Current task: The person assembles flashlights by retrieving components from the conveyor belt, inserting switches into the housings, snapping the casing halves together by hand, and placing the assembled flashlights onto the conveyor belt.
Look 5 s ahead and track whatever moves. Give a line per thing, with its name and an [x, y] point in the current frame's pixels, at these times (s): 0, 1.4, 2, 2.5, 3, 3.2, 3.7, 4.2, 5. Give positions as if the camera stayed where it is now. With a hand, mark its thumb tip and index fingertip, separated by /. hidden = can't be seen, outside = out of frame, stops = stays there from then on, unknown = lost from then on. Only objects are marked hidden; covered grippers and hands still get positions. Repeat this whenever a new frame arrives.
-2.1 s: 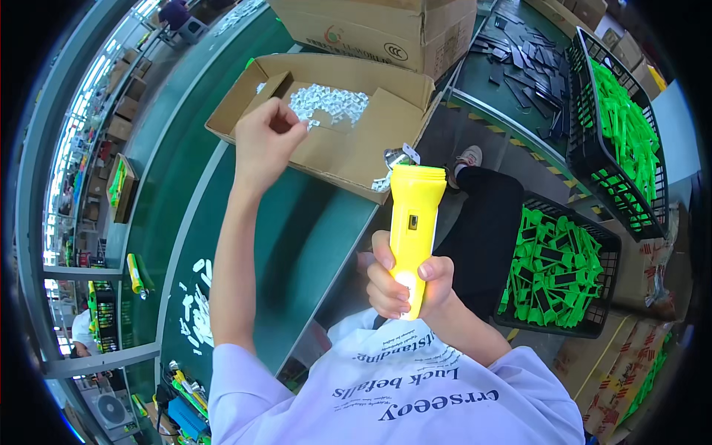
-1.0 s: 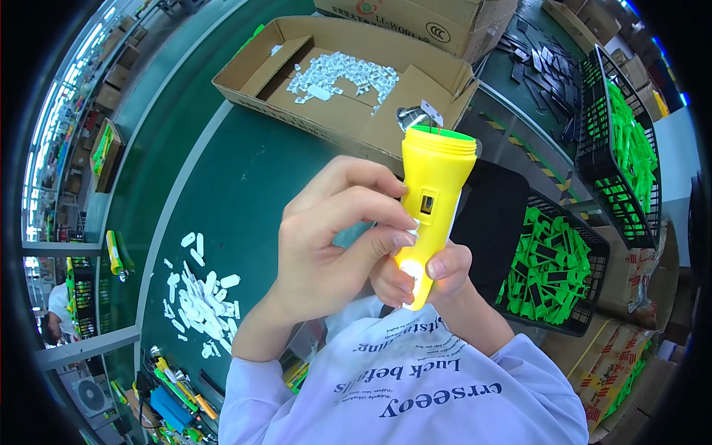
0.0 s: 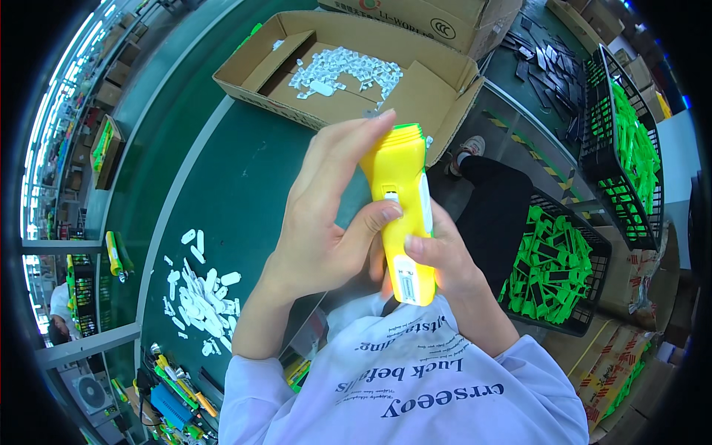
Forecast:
yellow and green flashlight: [403, 211] [405, 188] [408, 195] [400, 189] [394, 186] [389, 186] [301, 185] [144, 189] [124, 211]
left hand: [395, 207]/[386, 120] [390, 195]/[380, 148] [394, 212]/[381, 165] [379, 201]/[368, 160] [374, 196]/[362, 155] [373, 195]/[356, 145] [297, 229]/[273, 209] [145, 181]/[148, 192] [206, 83]/[201, 82]
right hand: [412, 249]/[372, 217] [398, 215]/[413, 168] [412, 226]/[419, 172] [411, 231]/[413, 168] [417, 233]/[409, 163] [408, 232]/[402, 167] [352, 245]/[319, 212] [358, 219]/[348, 207] [364, 231]/[355, 220]

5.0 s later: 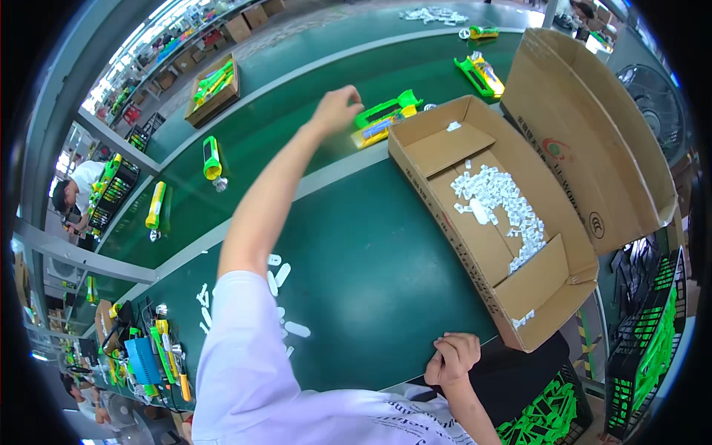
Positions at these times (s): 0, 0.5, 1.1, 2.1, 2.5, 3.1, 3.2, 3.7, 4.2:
yellow flashlight half with battery: [376, 130] [376, 130] [384, 118] [422, 322] [427, 337] [410, 349] [404, 348] [326, 371] outside
green flashlight casing half: [387, 108] [379, 104] [382, 101] [419, 305] [416, 327] [392, 335] [384, 337] [306, 369] outside
left hand: [360, 107]/[354, 101] [353, 113]/[356, 107] [386, 135]/[373, 117] [402, 318]/[398, 293] [393, 327]/[399, 307] [388, 346]/[384, 322] [386, 350]/[380, 321] [347, 385]/[316, 348] outside
right hand: [440, 354]/[439, 343] [436, 356]/[437, 344] [437, 352]/[438, 343] [427, 321]/[402, 306] [436, 329]/[411, 311] [423, 348]/[395, 321] [413, 345]/[392, 322] [367, 365]/[345, 352] [356, 363]/[345, 351]

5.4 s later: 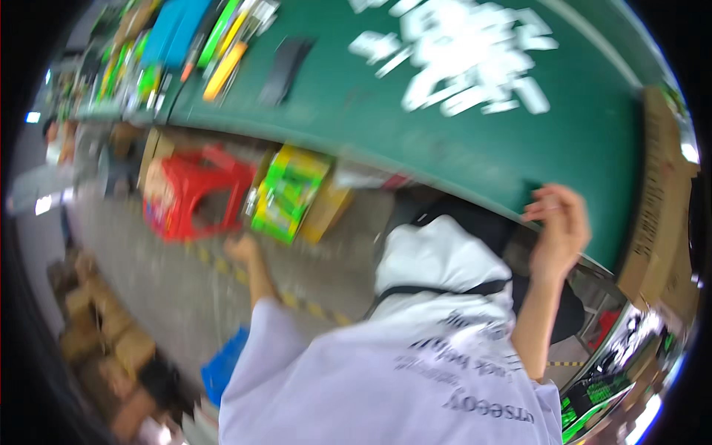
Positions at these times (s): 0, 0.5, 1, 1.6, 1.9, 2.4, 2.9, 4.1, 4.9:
yellow flashlight half with battery: [677, 126] [677, 126] [677, 126] [677, 126] [677, 126] [665, 100] hidden [621, 233] [632, 245]
green flashlight casing half: [664, 103] [664, 103] [659, 93] [643, 81] [640, 79] [629, 57] hidden [604, 203] [614, 214]
right hand: [545, 196]/[540, 183] [583, 221]/[585, 219] [582, 225]/[579, 237] [578, 229]/[581, 229] [577, 233]/[582, 235] [581, 229]/[584, 235] [587, 219]/[586, 224] [598, 221]/[589, 198] [604, 232]/[600, 211]

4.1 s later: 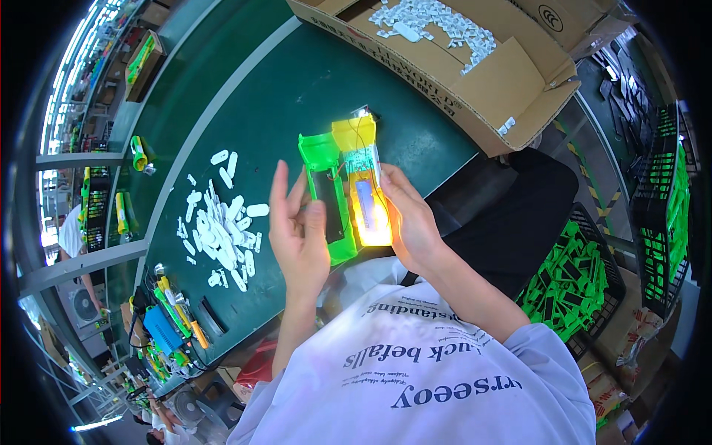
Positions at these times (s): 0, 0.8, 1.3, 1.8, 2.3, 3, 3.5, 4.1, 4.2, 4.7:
yellow flashlight half with battery: [365, 184] [370, 186] [381, 192] [394, 183] [394, 182] [375, 160] [390, 176] [404, 201] [410, 202] [400, 207]
green flashlight casing half: [327, 198] [332, 200] [353, 197] [371, 185] [373, 182] [390, 202] [418, 197] [427, 204] [430, 204] [421, 209]
white oval side cover: hidden hidden hidden hidden hidden hidden hidden [240, 203] [238, 203] [310, 197]
left hand: [326, 203]/[303, 168] [346, 221]/[312, 182] [370, 215]/[328, 174] [387, 206]/[345, 167] [393, 212]/[363, 169] [402, 222]/[374, 212] [394, 221]/[377, 213] [241, 211]/[238, 200] [238, 211]/[236, 200] [303, 197]/[307, 191]
right hand: [383, 174]/[361, 170] [368, 197]/[371, 168] [377, 197]/[379, 168] [401, 188]/[389, 167] [402, 201]/[389, 175] [368, 227]/[387, 188] [390, 230]/[398, 194] [398, 244]/[403, 201] [404, 243]/[406, 200] [397, 247]/[399, 205]

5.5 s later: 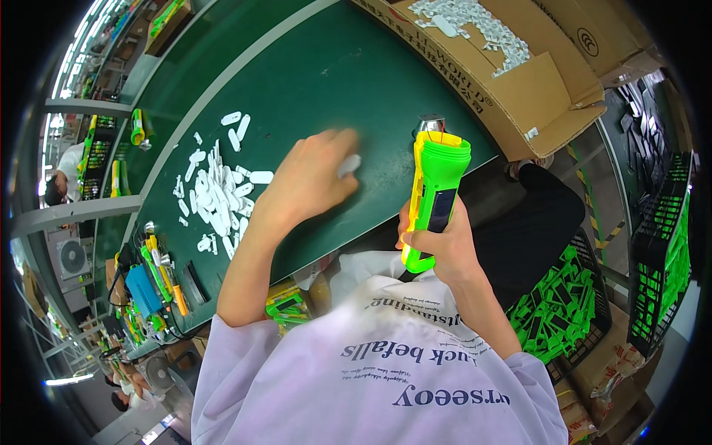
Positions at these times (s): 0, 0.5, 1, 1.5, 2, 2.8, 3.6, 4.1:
yellow flashlight half with battery: [417, 195] [422, 186] [428, 187] [419, 189] [410, 179] [424, 174] [424, 176] [555, 240]
green flashlight casing half: [437, 202] [442, 199] [449, 197] [443, 198] [433, 188] [425, 205] [444, 203] [576, 239]
white oval side cover: [349, 166] [424, 184] [433, 179] [425, 193] [415, 198] hidden hidden hidden
left hand: [344, 176]/[346, 155] [419, 203]/[417, 173] [425, 199]/[420, 186] [422, 199]/[423, 185] [438, 198]/[417, 188] [455, 200]/[437, 173] [471, 204]/[437, 147] [492, 31]/[497, 32]
right hand: [406, 237]/[416, 194] [407, 231]/[420, 180] [413, 230]/[425, 182] [416, 237]/[416, 187] [397, 225]/[423, 193] [401, 226]/[429, 198] [402, 241]/[428, 194] [558, 263]/[522, 239]

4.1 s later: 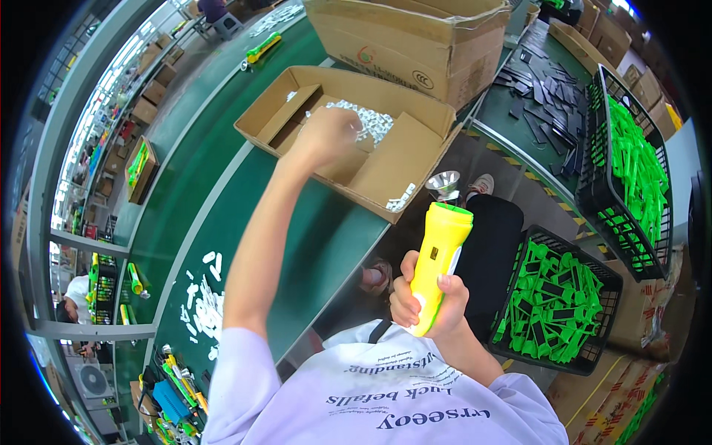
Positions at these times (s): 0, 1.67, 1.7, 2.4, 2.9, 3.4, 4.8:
yellow flashlight half with battery: [437, 265] [434, 265] [433, 265] [404, 251] [397, 247] [397, 245] [396, 251]
green flashlight casing half: [458, 254] [450, 208] [450, 208] [398, 202] [385, 209] [385, 209] [379, 219]
left hand: [351, 130]/[356, 127] [423, 253]/[419, 249] [422, 254]/[418, 249] [401, 246]/[380, 204] [398, 254]/[372, 215] [398, 253]/[371, 220] [396, 262]/[372, 227]
right hand: [445, 280]/[410, 278] [445, 279]/[407, 278] [444, 279]/[406, 278] [403, 266]/[407, 250] [398, 268]/[405, 249] [396, 268]/[407, 249] [397, 278]/[405, 249]

